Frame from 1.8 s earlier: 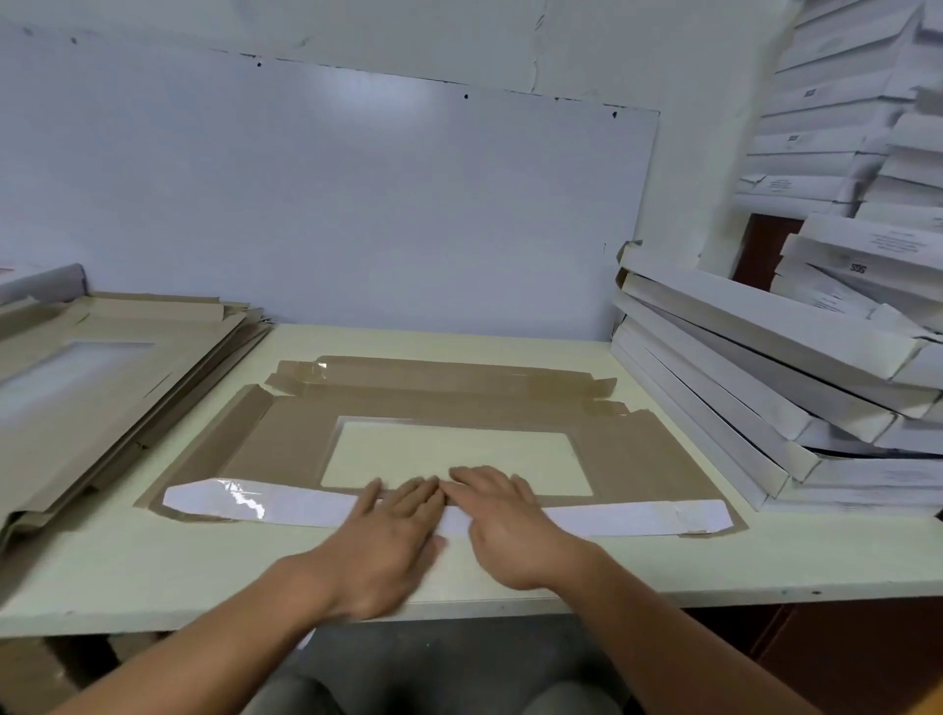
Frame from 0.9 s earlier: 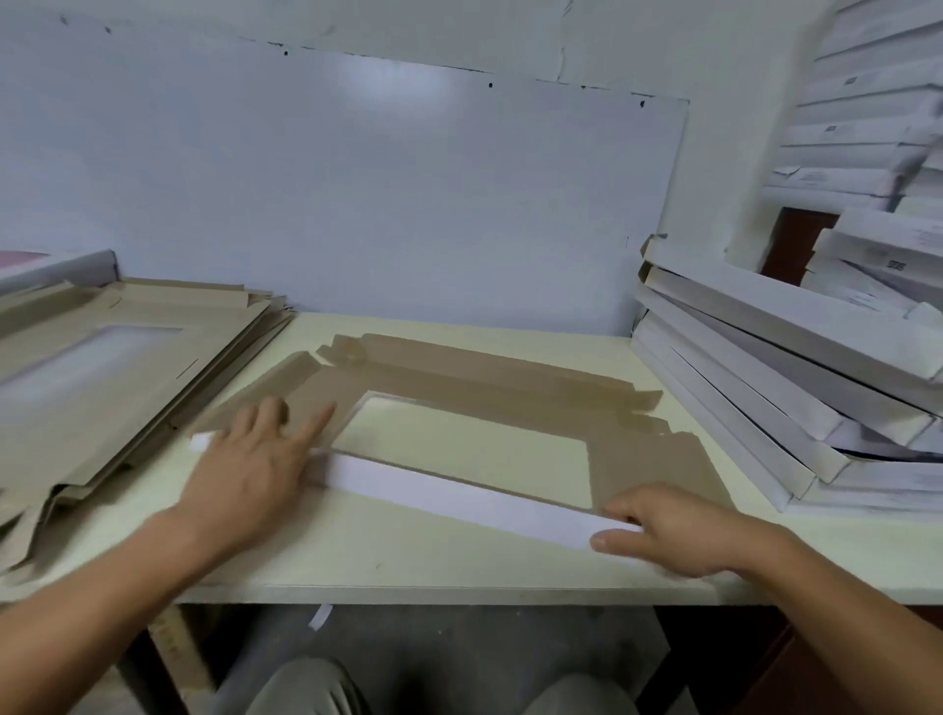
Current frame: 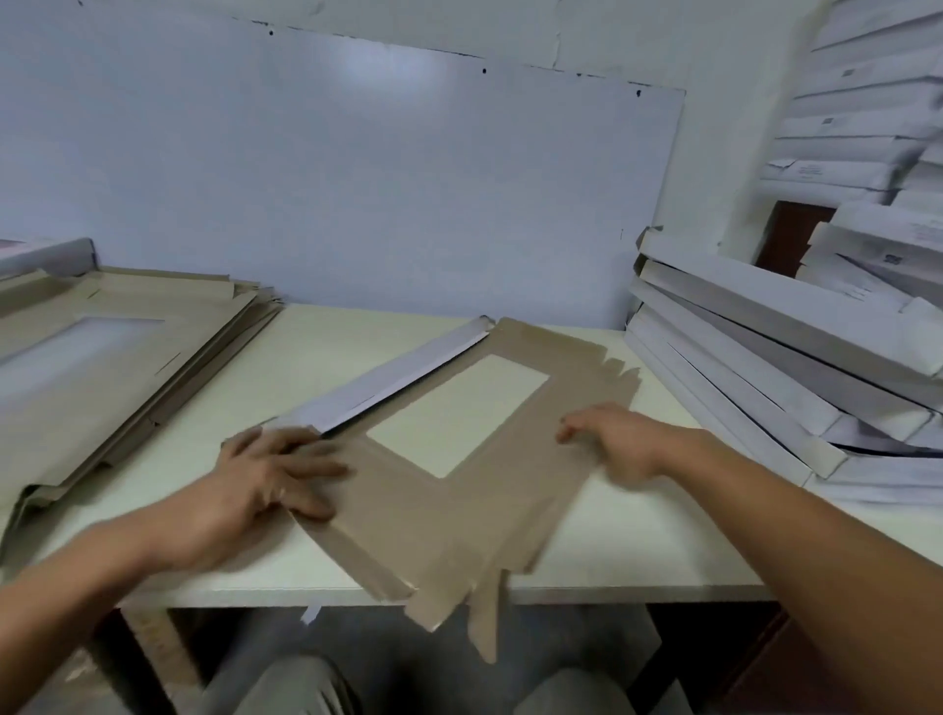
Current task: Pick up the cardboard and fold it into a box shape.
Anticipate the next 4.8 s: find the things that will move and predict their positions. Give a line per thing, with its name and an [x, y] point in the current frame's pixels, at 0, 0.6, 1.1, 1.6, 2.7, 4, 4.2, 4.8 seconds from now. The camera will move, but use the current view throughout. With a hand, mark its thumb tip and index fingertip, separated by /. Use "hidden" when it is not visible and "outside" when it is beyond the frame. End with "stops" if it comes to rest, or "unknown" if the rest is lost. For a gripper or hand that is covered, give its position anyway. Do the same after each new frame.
windowed cardboard box blank: [460, 420] [431, 428] [429, 431] [428, 429] [440, 430] [460, 408] stops
left hand: [307, 507]/[337, 520] [365, 482]/[403, 432] [257, 506]/[287, 454] [255, 439]/[252, 449] [311, 459]/[315, 405] [384, 522]/[399, 472] [434, 556]/[441, 548] [381, 482]/[385, 491]
right hand: [620, 459]/[565, 439] [441, 484]/[443, 479] [572, 493]/[570, 448] [540, 466]/[559, 487] [614, 512]/[635, 511] [525, 502]/[507, 473] [457, 542]/[452, 488] [542, 492]/[566, 517]

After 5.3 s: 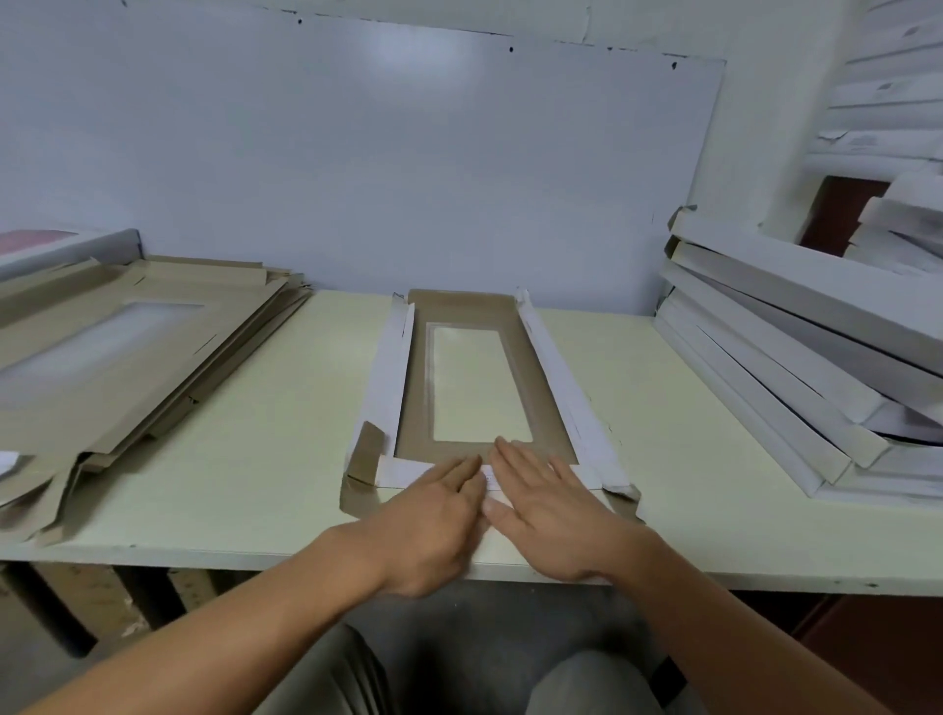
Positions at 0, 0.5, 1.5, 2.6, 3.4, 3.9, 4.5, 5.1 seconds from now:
windowed cardboard box blank: [477, 391] [472, 389] [491, 420] [514, 408] [516, 410] [513, 408] [509, 412] [510, 416]
left hand: [491, 515]/[495, 459] [480, 486]/[514, 454] [473, 587]/[541, 551] [450, 516]/[431, 497] [466, 543]/[412, 523] [453, 463]/[453, 470] [464, 485]/[489, 467] [482, 554]/[420, 526]
right hand: [480, 499]/[489, 447] [570, 428]/[547, 402] [423, 455]/[434, 462] [556, 521]/[529, 485] [594, 560]/[585, 521] [599, 485]/[595, 505] [537, 485]/[517, 459] [562, 517]/[574, 464]

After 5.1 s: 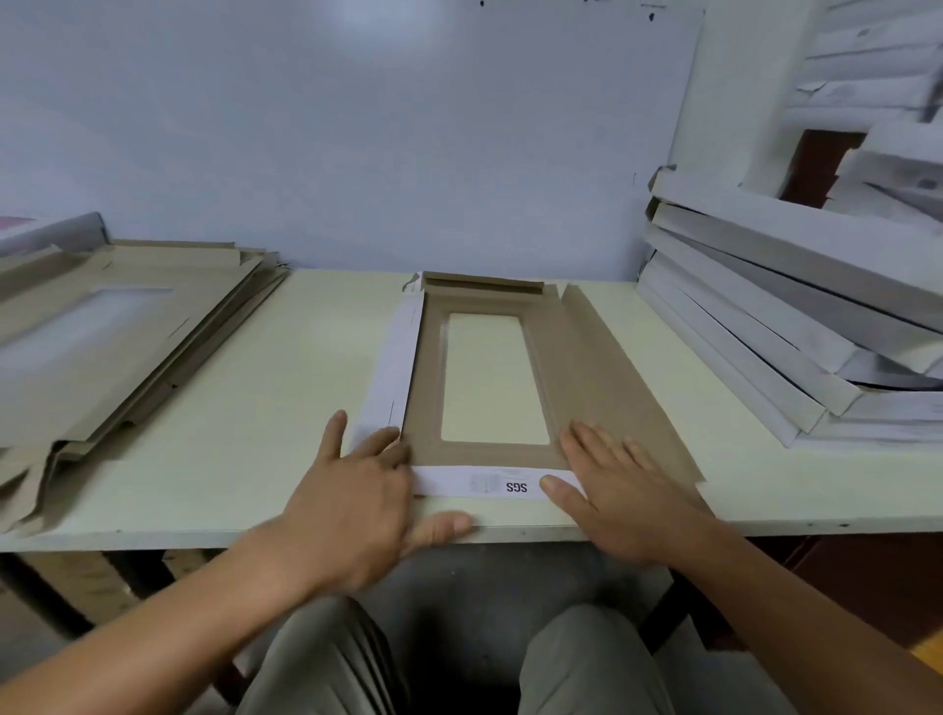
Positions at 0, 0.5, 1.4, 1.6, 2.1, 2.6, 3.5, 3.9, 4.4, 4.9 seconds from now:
windowed cardboard box blank: [492, 383] [490, 382] [502, 385] [503, 385] [499, 384] [501, 384] [498, 382] [498, 386] [498, 384] [473, 383]
left hand: [468, 516]/[408, 496] [317, 514]/[388, 475] [447, 472]/[422, 483] [448, 472]/[422, 484] [441, 472]/[424, 480] [451, 475]/[426, 491] [448, 465]/[424, 491] [435, 433]/[418, 453] [423, 440]/[424, 442] [465, 511]/[491, 504]
right hand: [547, 478]/[558, 428] [461, 470]/[486, 482] [650, 401]/[650, 435] [706, 415]/[697, 404] [633, 468]/[623, 448] [682, 487]/[626, 492] [621, 494]/[601, 488] [633, 481]/[599, 449] [597, 497]/[603, 498] [496, 524]/[520, 522]

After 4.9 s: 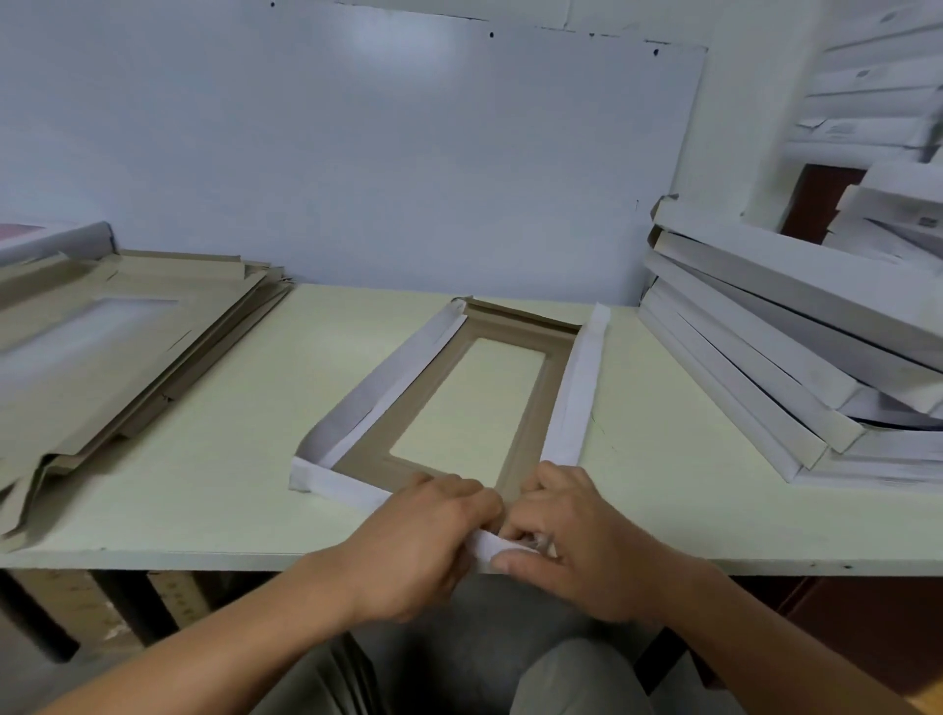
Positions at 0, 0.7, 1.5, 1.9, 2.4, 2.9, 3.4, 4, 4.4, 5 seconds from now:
windowed cardboard box blank: [471, 408] [458, 423] [490, 397] [503, 401] [514, 406] [516, 403] [518, 405] [518, 405] [517, 403] [507, 403]
left hand: [459, 540]/[486, 534] [238, 418]/[279, 429] [405, 510]/[429, 513] [416, 541]/[410, 513] [440, 489]/[413, 506] [463, 496]/[444, 508] [457, 495]/[439, 505] [484, 550]/[437, 499] [458, 489]/[442, 501] [438, 617]/[480, 516]
right hand: [490, 556]/[515, 555] [534, 489]/[561, 496] [432, 437]/[471, 464] [496, 535]/[485, 524] [457, 612]/[481, 584] [625, 485]/[619, 506] [724, 550]/[652, 526] [688, 501]/[661, 503] [625, 502]/[618, 491] [633, 553]/[649, 530]

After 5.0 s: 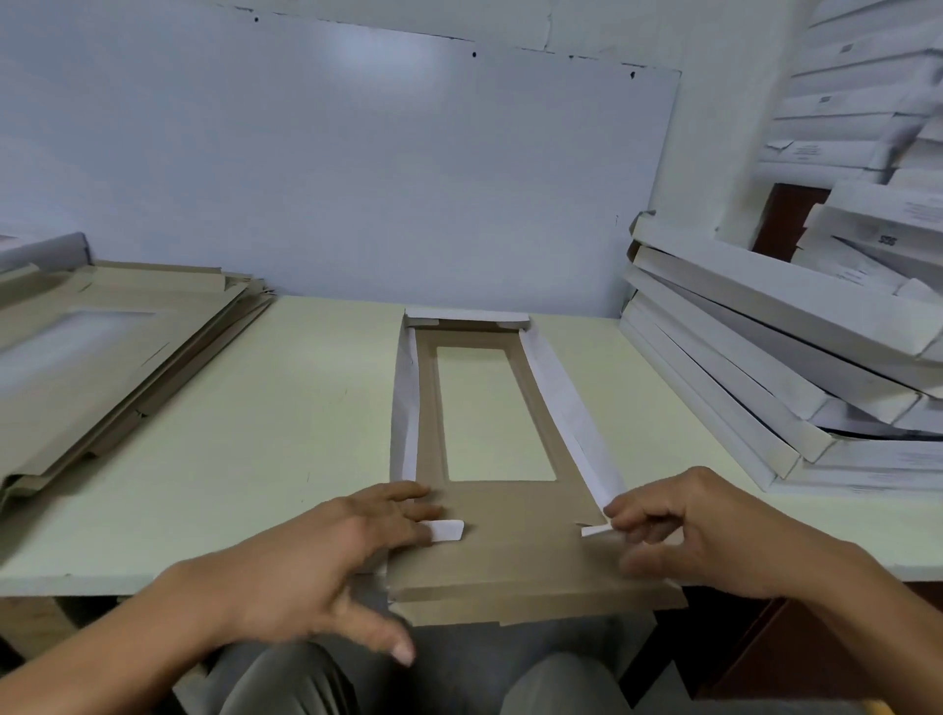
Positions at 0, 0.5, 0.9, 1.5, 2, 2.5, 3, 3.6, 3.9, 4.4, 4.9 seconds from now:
windowed cardboard box blank: [489, 417] [489, 415] [488, 415] [489, 414] [483, 416] [482, 417] [476, 414] [483, 406] [495, 400] [553, 312] [810, 205]
left hand: [419, 637]/[462, 532] [430, 479]/[400, 514] [432, 483]/[426, 503] [446, 476]/[446, 490] [495, 522]/[470, 529] [525, 528]/[499, 529] [471, 505]/[443, 520] [521, 491]/[507, 511] [484, 479]/[476, 491] [431, 460]/[427, 482] [435, 467]/[432, 488]
right hand: [613, 566]/[630, 542] [615, 500]/[644, 526] [593, 486]/[637, 497] [562, 526]/[565, 489] [571, 539]/[558, 527] [564, 521]/[570, 537] [557, 521]/[569, 482] [541, 455]/[540, 472] [567, 443]/[575, 461] [654, 385]/[678, 394] outside

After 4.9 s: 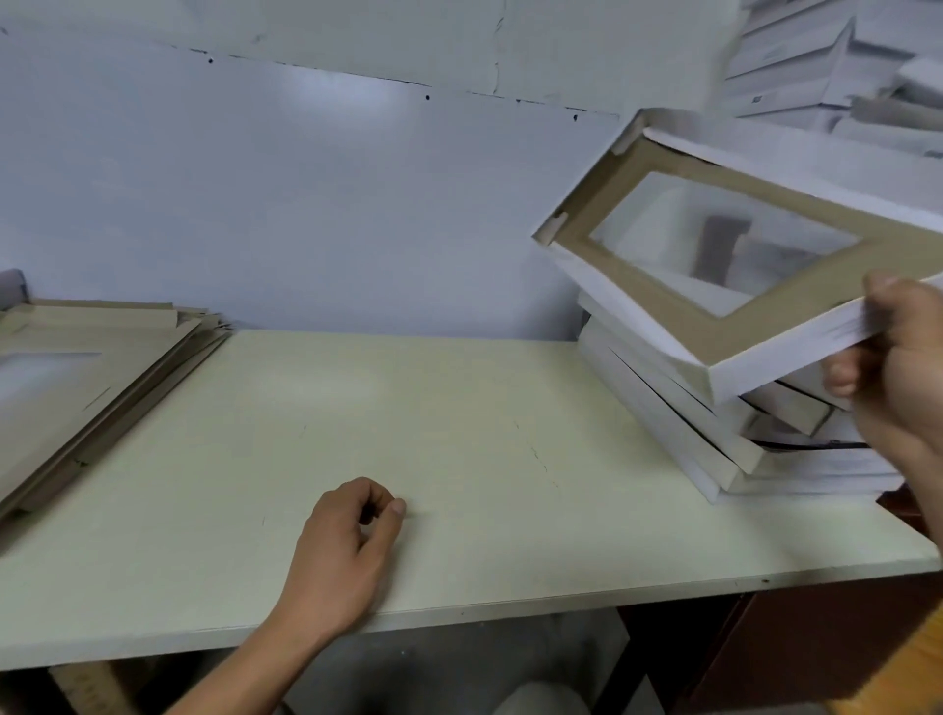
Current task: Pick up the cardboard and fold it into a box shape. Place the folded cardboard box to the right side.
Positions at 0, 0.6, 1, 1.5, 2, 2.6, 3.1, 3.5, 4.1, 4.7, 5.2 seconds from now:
windowed cardboard box blank: [722, 243] hidden hidden hidden [723, 283] stops
windowed cardboard box blank: [18, 386] [18, 386] [18, 386] [18, 386] [18, 386] outside outside [49, 337] [161, 281] [331, 399] [403, 425]

